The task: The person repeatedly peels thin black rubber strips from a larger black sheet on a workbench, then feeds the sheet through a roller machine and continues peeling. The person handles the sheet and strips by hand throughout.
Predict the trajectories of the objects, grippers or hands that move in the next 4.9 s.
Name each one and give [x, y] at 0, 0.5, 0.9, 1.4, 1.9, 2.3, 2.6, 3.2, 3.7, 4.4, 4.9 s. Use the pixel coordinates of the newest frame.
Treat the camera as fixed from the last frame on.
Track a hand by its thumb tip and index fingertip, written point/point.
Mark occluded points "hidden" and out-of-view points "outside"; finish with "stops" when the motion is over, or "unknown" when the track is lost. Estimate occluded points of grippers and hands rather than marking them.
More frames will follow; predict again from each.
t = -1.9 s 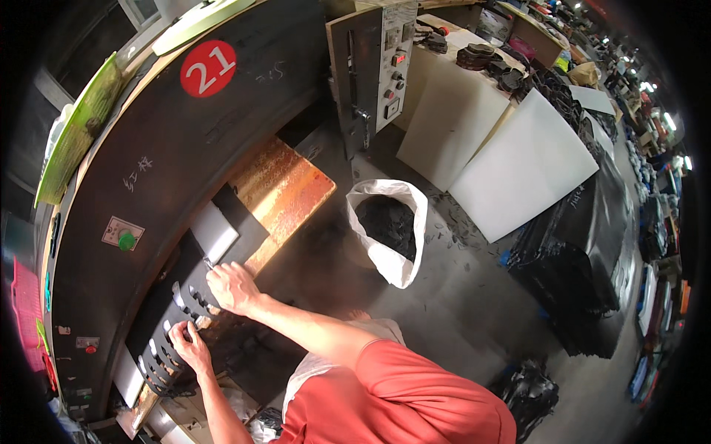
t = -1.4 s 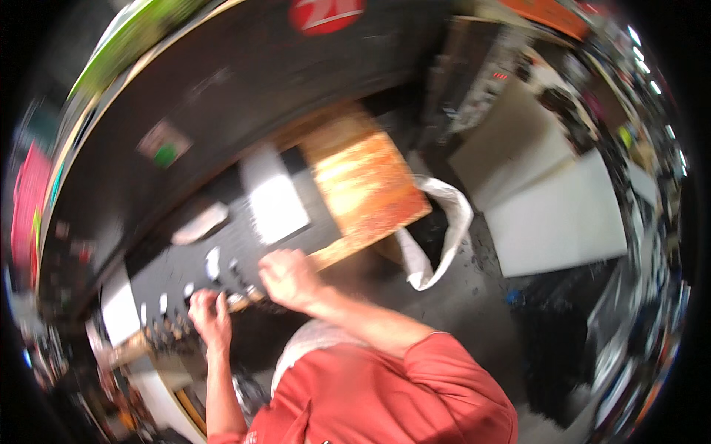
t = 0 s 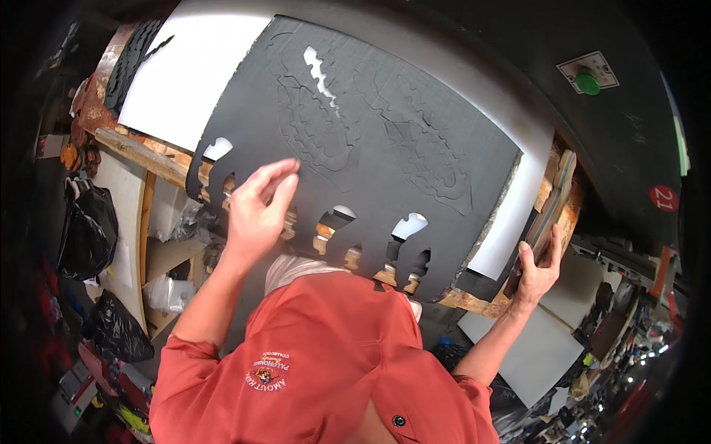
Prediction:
sole-shaped metal cutting die: [550, 211] [564, 199] stops
notched black rubber cut pieces: hidden hidden hidden hidden [362, 81] [369, 80] [376, 86] [351, 66] [342, 82] [363, 106] [373, 97]
thin black rubber scrap strips: hidden hidden hidden hidden [394, 97] [435, 46] [508, 55] [395, 71] [529, 70] [483, 126] [481, 120]
left hand: [295, 180]/[292, 162] [293, 194]/[290, 203] [334, 165]/[350, 182] [360, 149]/[374, 165] [380, 102]/[375, 108] [362, 104]/[357, 124] [369, 103]/[360, 127] [366, 103]/[378, 120] [325, 99]/[345, 103] [421, 156]/[401, 168] [432, 136]/[438, 147]
right hand: [524, 246]/[553, 224] [478, 199]/[490, 183] [375, 148]/[376, 132] [398, 134]/[394, 124] [405, 106]/[401, 106] [486, 63]/[472, 72] [562, 66]/[548, 65] [380, 119]/[384, 99] [562, 82]/[548, 85] [479, 170]/[476, 149] [461, 171]/[472, 151]

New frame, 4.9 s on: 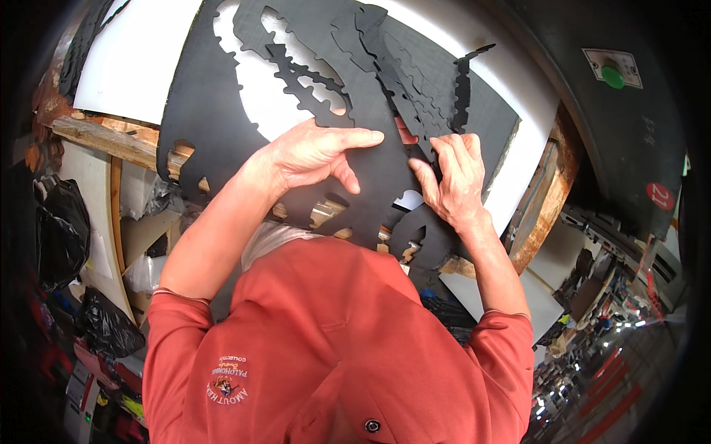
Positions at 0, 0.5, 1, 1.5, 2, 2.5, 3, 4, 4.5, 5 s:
notched black rubber cut pieces: [311, 89] [280, 101] [278, 121] [269, 117] [270, 118] [267, 118] [270, 115] [275, 96] [265, 77] [274, 140]
thin black rubber scrap strips: [444, 105] [454, 83] [427, 90] [415, 82] [418, 84] [405, 75] [408, 76] [571, 160] [655, 239] hidden
left hand: [378, 134]/[388, 141] [340, 144]/[347, 143] [415, 131]/[416, 117] [378, 126]/[378, 133] [395, 133]/[390, 129] [386, 134]/[384, 122] [374, 128]/[383, 122] [298, 90]/[303, 87] [285, 88]/[292, 84] [338, 180]/[347, 191]
right hand: [417, 161]/[431, 141] [462, 128]/[452, 142] [421, 139]/[413, 154] [394, 145]/[396, 156] [411, 140]/[416, 135] [373, 147]/[392, 138] [386, 146]/[391, 132] [592, 171]/[583, 164] [658, 237]/[653, 221] [340, 187]/[337, 160]

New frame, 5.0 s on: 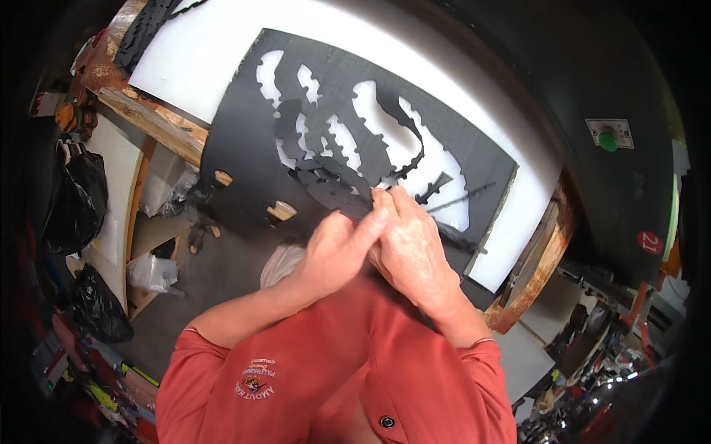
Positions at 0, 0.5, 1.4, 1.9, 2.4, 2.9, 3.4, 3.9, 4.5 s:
black rubber sheet with cutouts: [355, 161] [355, 161] [355, 161] [355, 161] [355, 161] [355, 161] [364, 174] [354, 187] [307, 242]
notched black rubber cut pieces: [328, 172] [296, 162] [325, 157] outside [164, 6] [155, 11] [155, 11] [155, 11] hidden
left hand: [381, 215]/[382, 226] [288, 184]/[326, 184] [338, 208]/[333, 200] [163, 8]/outside [149, 32]/[147, 29] [272, 46]/[268, 17] [278, 104]/[280, 68] [285, 134]/[300, 101] [294, 254]/[297, 256]
right hand: [377, 221]/[379, 198] [387, 254]/[388, 239] [354, 200]/[354, 187] [394, 151]/[392, 132] [391, 154]/[388, 140] [396, 159]/[400, 149] [437, 189]/[475, 171] [420, 260]/[444, 264] [286, 332]/[288, 332]

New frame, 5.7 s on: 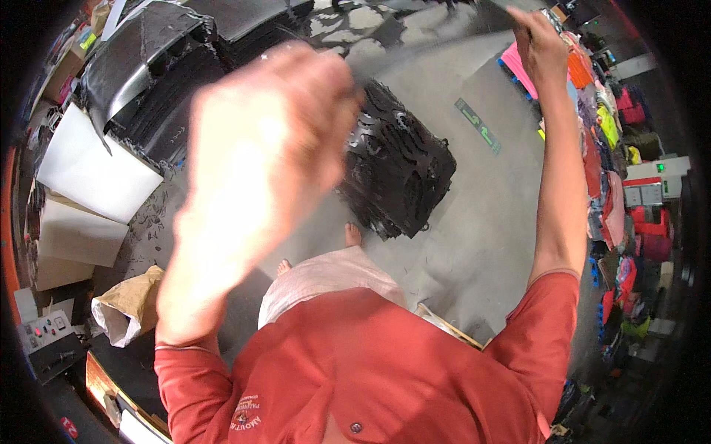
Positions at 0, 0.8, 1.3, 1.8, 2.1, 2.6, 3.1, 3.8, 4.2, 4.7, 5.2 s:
black rubber sheet with cutouts: [389, 28] [356, 152] [356, 152] [356, 152] [356, 152] [356, 152] [356, 152] [356, 152] [356, 152] hidden hidden
plain black rubber sheet: hidden [237, 6] [237, 6] [237, 6] [237, 6] [231, 18] [223, 1] [137, 58] [142, 75] [110, 88] [124, 168]
left hand: [337, 106]/[322, 115] [340, 187]/[337, 189] [234, 142]/[237, 145] [170, 57]/[171, 57] [169, 40]/[162, 35] [168, 42]/[162, 32] [171, 47]/[163, 37] [104, 100]/[114, 93] [109, 104]/[114, 105] [73, 104]/[76, 109] [106, 221]/[114, 222]
right hand: [517, 29]/[507, 17] [398, 249]/[397, 250] [343, 170]/[345, 176] [307, 81]/[313, 86] [285, 15]/[290, 16] [294, 8]/[310, 6] outside [133, 89]/[137, 88] [177, 34]/[187, 23] [181, 31]/[184, 37] [120, 87]/[124, 92]

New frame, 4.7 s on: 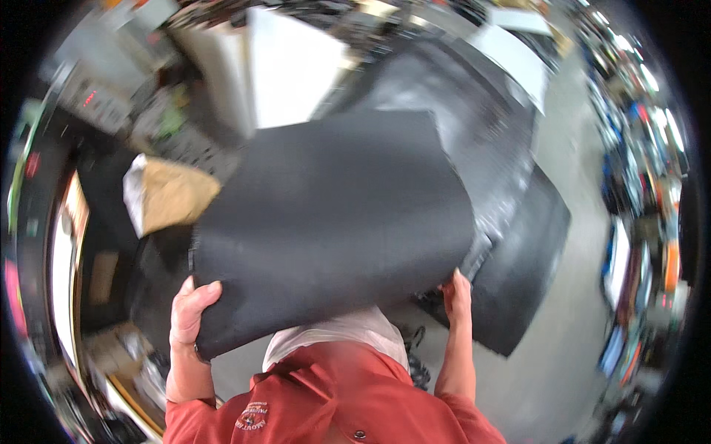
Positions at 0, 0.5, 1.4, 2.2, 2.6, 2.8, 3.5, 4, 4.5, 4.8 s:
sole-shaped metal cutting die: [64, 225] [64, 225] [64, 225] [64, 225] [64, 225] [64, 225] [72, 207] [61, 240] [56, 256] [53, 279]
plain black rubber sheet: [331, 222] [225, 287] [64, 288] [75, 270] [72, 266] [70, 261] [61, 262] [61, 266] [54, 273] [52, 273]
left hand: [216, 286]/[228, 262] [166, 346]/[174, 334] [74, 354]/[74, 348] [57, 293]/[58, 295] [68, 273]/[62, 266] [64, 264]/[60, 259] [70, 281]/[62, 271] [69, 275]/[60, 268] [69, 299]/[60, 293] [65, 299]/[57, 293]
right hand: [455, 270]/[445, 275] [332, 247]/[337, 233] [70, 239]/[72, 222] [63, 214]/[66, 202] [72, 251]/[68, 238] [68, 243]/[66, 232] [81, 218]/[77, 196] [73, 255]/[64, 237] [64, 271]/[59, 251] [63, 291]/[56, 276]

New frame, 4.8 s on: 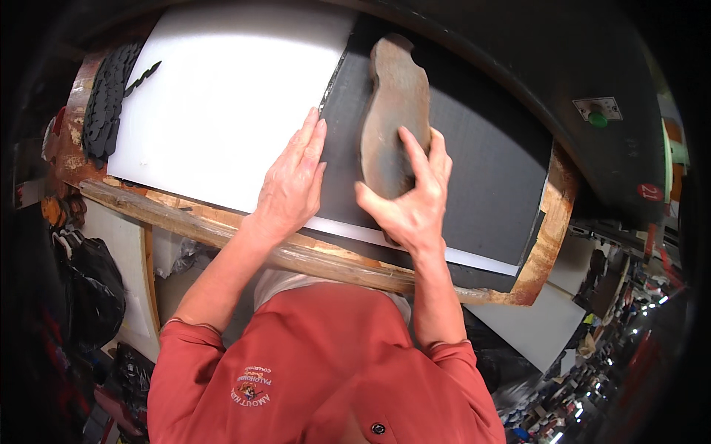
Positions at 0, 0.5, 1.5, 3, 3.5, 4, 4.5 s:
sole-shaped metal cutting die: [394, 122] [372, 102] hidden [316, 179] [399, 203] [393, 198] [380, 228]
sliding wooden tray with white cutting board: [317, 144] [317, 144] [341, 130] [283, 200] [283, 200] [283, 200] [271, 210]
left hand: [321, 166]/[323, 122] [320, 160]/[324, 118] [336, 132]/[314, 143] [281, 222]/[275, 190] [283, 231]/[289, 210] [280, 294]/[285, 292] [299, 272]/[291, 275]
right hand: [367, 189]/[402, 134] [336, 147]/[377, 107] [469, 189]/[471, 195] [296, 230]/[332, 176] [370, 254]/[398, 217] [364, 246]/[396, 210] [532, 244]/[535, 240]

